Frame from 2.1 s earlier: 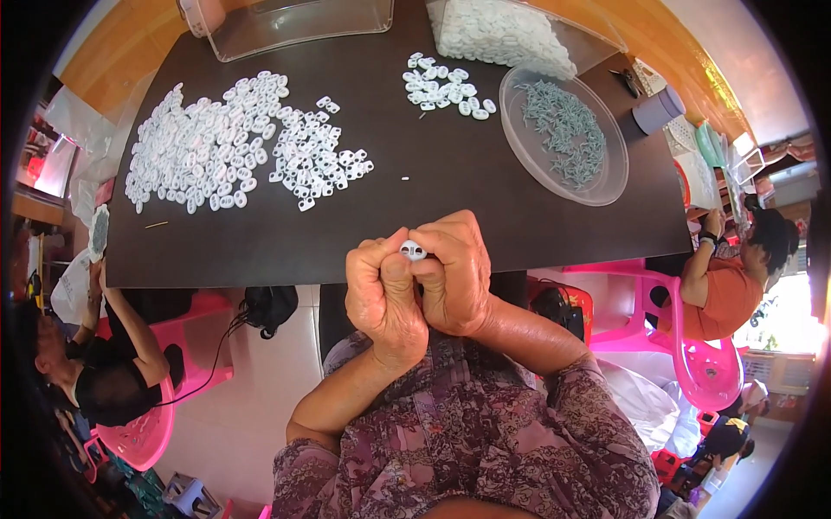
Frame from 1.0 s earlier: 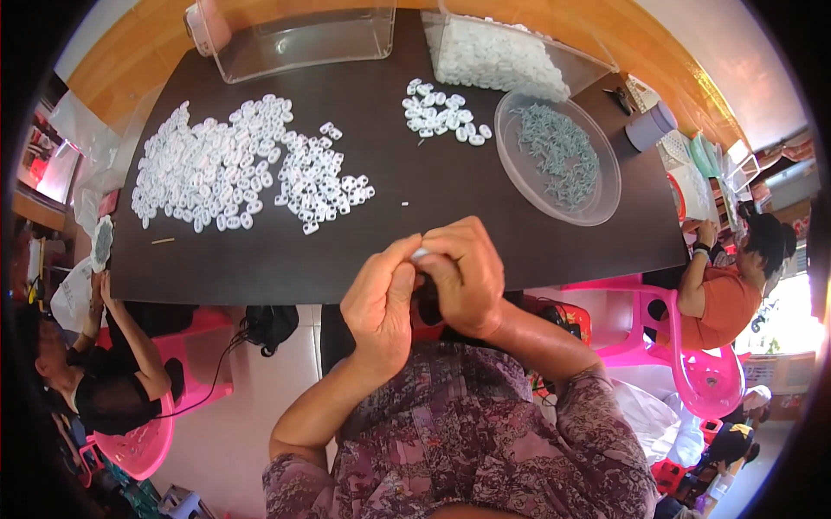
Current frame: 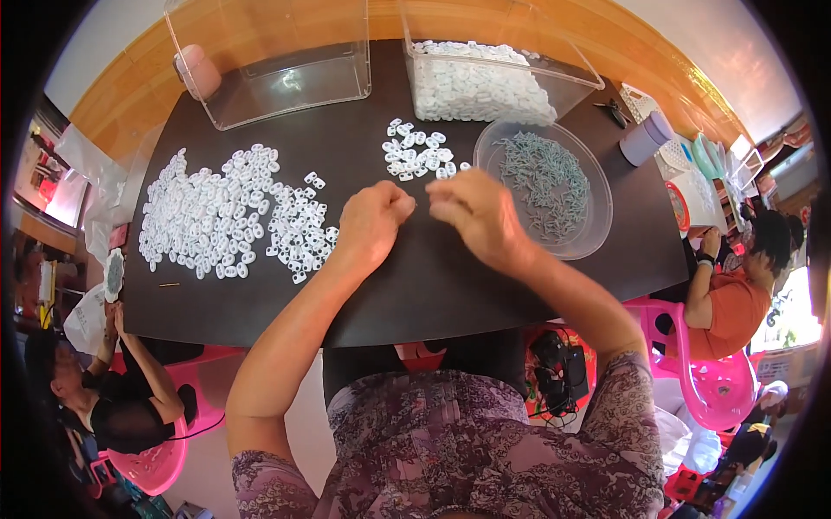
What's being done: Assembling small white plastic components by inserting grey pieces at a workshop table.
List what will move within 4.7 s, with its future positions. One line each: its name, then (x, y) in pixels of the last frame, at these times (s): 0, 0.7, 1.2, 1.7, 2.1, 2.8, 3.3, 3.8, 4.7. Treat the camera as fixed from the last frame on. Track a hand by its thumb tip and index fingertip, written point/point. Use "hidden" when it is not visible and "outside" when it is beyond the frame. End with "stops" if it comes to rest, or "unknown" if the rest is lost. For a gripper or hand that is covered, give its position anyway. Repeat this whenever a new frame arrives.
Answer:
white two-hole plastic insert: hidden hidden (398, 184) (402, 190) (396, 209) (384, 255) (384, 281) (384, 284) (378, 295)
small grey spring piece: hidden hidden hidden hidden hidden (412, 250) (396, 281) (391, 288) (387, 298)
white two-hole plastic insert: hidden hidden (385, 180) hidden hidden (375, 195) stops
left hand: (406, 203)/(399, 210) (375, 176)/(390, 163) (373, 184)/(384, 172) (392, 191)/(389, 184) (401, 193)/(392, 186) (383, 259)/(385, 250) (378, 279)/(388, 277) (379, 286)/(386, 286) (378, 299)/(382, 293)
right hand: (438, 201)/(436, 187) (434, 226)/(438, 226) (434, 226)/(438, 225) (433, 227)/(436, 226) (433, 224)/(438, 224) (422, 252)/(423, 249) (410, 283)/(405, 277) (404, 289)/(399, 286) (398, 296)/(394, 295)

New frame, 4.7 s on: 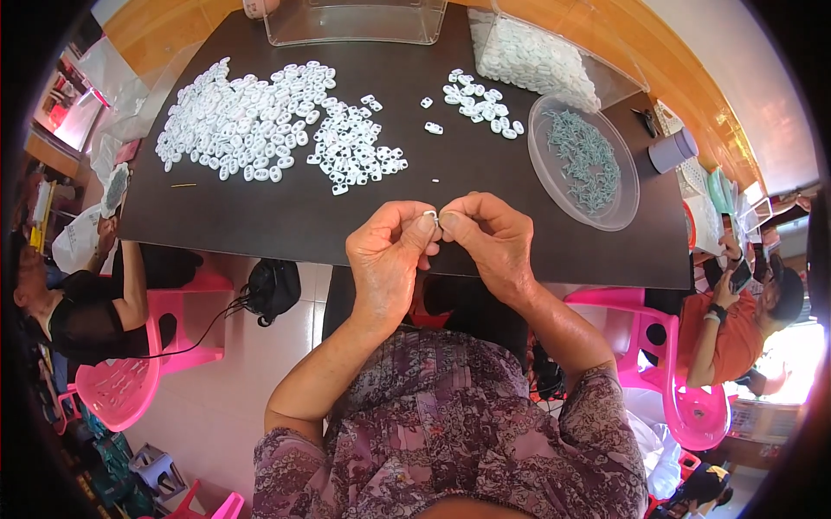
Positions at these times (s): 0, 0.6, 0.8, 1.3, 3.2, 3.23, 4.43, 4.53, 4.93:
white two-hole plastic insert: (430, 215) (422, 218) (427, 217) (420, 217) (421, 192) (422, 192) (422, 200) (423, 205) (416, 213)
small grey spring piece: (438, 221) (430, 224) (429, 224) (425, 223) (432, 191) (432, 192) (432, 201) (433, 204) (427, 209)
white oval plastic housing: hidden hidden hidden hidden (466, 129) (466, 130) (445, 198) stops
left hand: (431, 217)/(435, 213) (426, 223)/(426, 215) (429, 223)/(427, 214) (422, 221)/(423, 210) (421, 191)/(424, 188) (421, 191)/(423, 188) (419, 200)/(425, 189) (423, 205)/(426, 194) (418, 215)/(419, 202)
right hand: (450, 220)/(445, 219) (444, 220)/(439, 225) (441, 219)/(437, 224) (439, 218)/(432, 224) (473, 127)/(473, 118) (472, 129)/(472, 119) (457, 206)/(451, 191) stops

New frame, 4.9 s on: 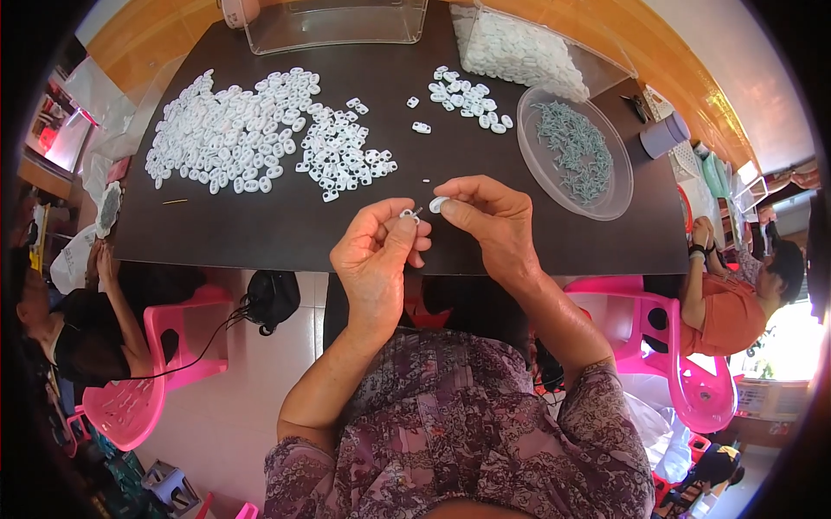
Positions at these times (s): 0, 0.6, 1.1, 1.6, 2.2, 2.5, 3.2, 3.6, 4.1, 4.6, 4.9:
white two-hole plastic insert: (408, 215) (403, 211) (400, 209) (413, 223) (415, 224) (412, 225) (422, 227) (422, 230) (421, 235) stops
white oval plastic housing: (439, 204) (433, 216) (430, 220) (439, 205) (428, 211) (422, 218) (424, 217) (421, 219) (419, 222) stops
left hand: (410, 217)/(410, 204) (402, 210)/(405, 200) (397, 210)/(398, 198) (414, 224)/(414, 212) (418, 228)/(419, 214) (414, 229)/(413, 209) (411, 219)/(414, 204) (410, 226)/(410, 204) (417, 234)/(412, 209) stops
right hand: (447, 207)/(443, 194) (442, 220)/(436, 208) (439, 233)/(435, 215) (448, 215)/(447, 197) (436, 223)/(435, 201) (430, 230)/(427, 211) (426, 239)/(431, 215) (425, 238)/(429, 217) (423, 246)/(424, 215) stops

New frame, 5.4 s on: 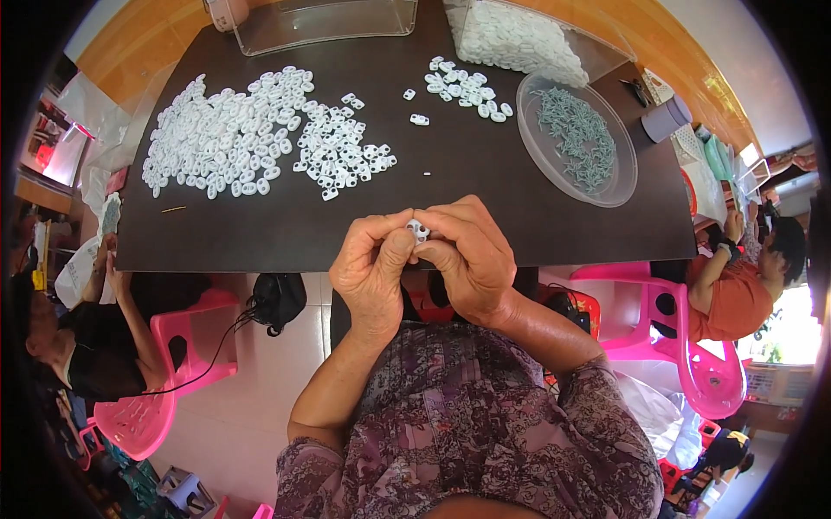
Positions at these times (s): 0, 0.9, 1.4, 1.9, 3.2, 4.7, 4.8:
white two-hole plastic insert: (421, 236) (414, 237) (405, 233) (405, 239) (408, 245) (399, 231) (399, 231)
left hand: (410, 234)/(410, 216) (403, 233)/(401, 217) (387, 225)/(381, 208) (395, 229)/(383, 201) (393, 237)/(381, 212) (390, 225)/(379, 202) (389, 224)/(378, 202)
right hand: (422, 239)/(426, 214) (427, 227)/(417, 214) (418, 227)/(408, 208) (418, 241)/(403, 214) (417, 245)/(400, 221) (407, 239)/(398, 205) (408, 239)/(401, 203)

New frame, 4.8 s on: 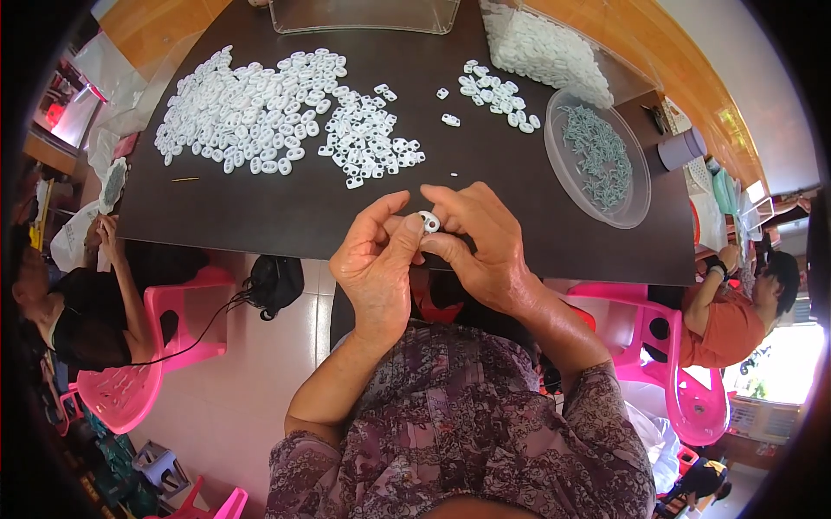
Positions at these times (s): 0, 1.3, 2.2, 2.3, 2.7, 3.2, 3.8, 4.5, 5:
white two-hole plastic insert: (425, 228) (428, 239) (424, 246) (424, 246) (428, 249) hidden hidden hidden hidden
white oval plastic housing: (430, 222) (429, 231) (425, 238) (424, 238) (428, 243) (428, 248) (498, 170) hidden hidden
left hand: (416, 220)/(406, 197) (417, 238)/(417, 217) (410, 249)/(414, 226) (410, 251)/(415, 227) (416, 256)/(418, 232) (418, 251)/(418, 231) (426, 205)/(431, 188) (441, 128)/(443, 122) (441, 132)/(440, 128)
right hand: (432, 237)/(431, 201) (433, 242)/(433, 214) (426, 250)/(434, 225) (426, 251)/(434, 226) (425, 253)/(438, 229) (421, 253)/(435, 234) (510, 172)/(515, 158) (601, 57)/(605, 47) (584, 151)/(583, 143)

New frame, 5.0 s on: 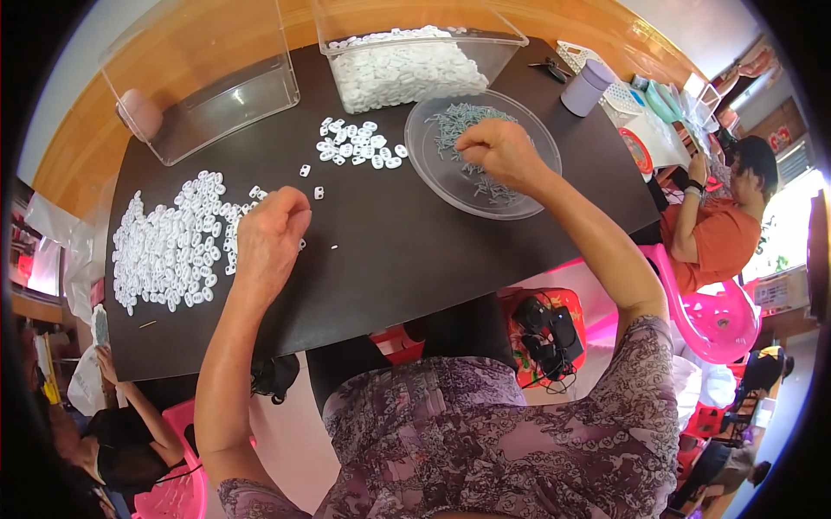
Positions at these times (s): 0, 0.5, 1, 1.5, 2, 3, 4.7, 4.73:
white two-hole plastic insert: hidden hidden (334, 266) (333, 273) (329, 277) (322, 288) stops
small grey spring piece: hidden hidden hidden (335, 272) (335, 275) (329, 288) stops
left hand: (306, 216)/(303, 213) (331, 260)/(327, 257) (325, 263)/(328, 256) (323, 271)/(330, 266) (321, 281)/(325, 271) (318, 287)/(323, 284) stops
right hand: (467, 151)/(463, 145) (446, 153)/(451, 154) (444, 178)/(445, 174) (343, 275)/(335, 265) (344, 277)/(337, 267) (337, 285)/(330, 273) stops

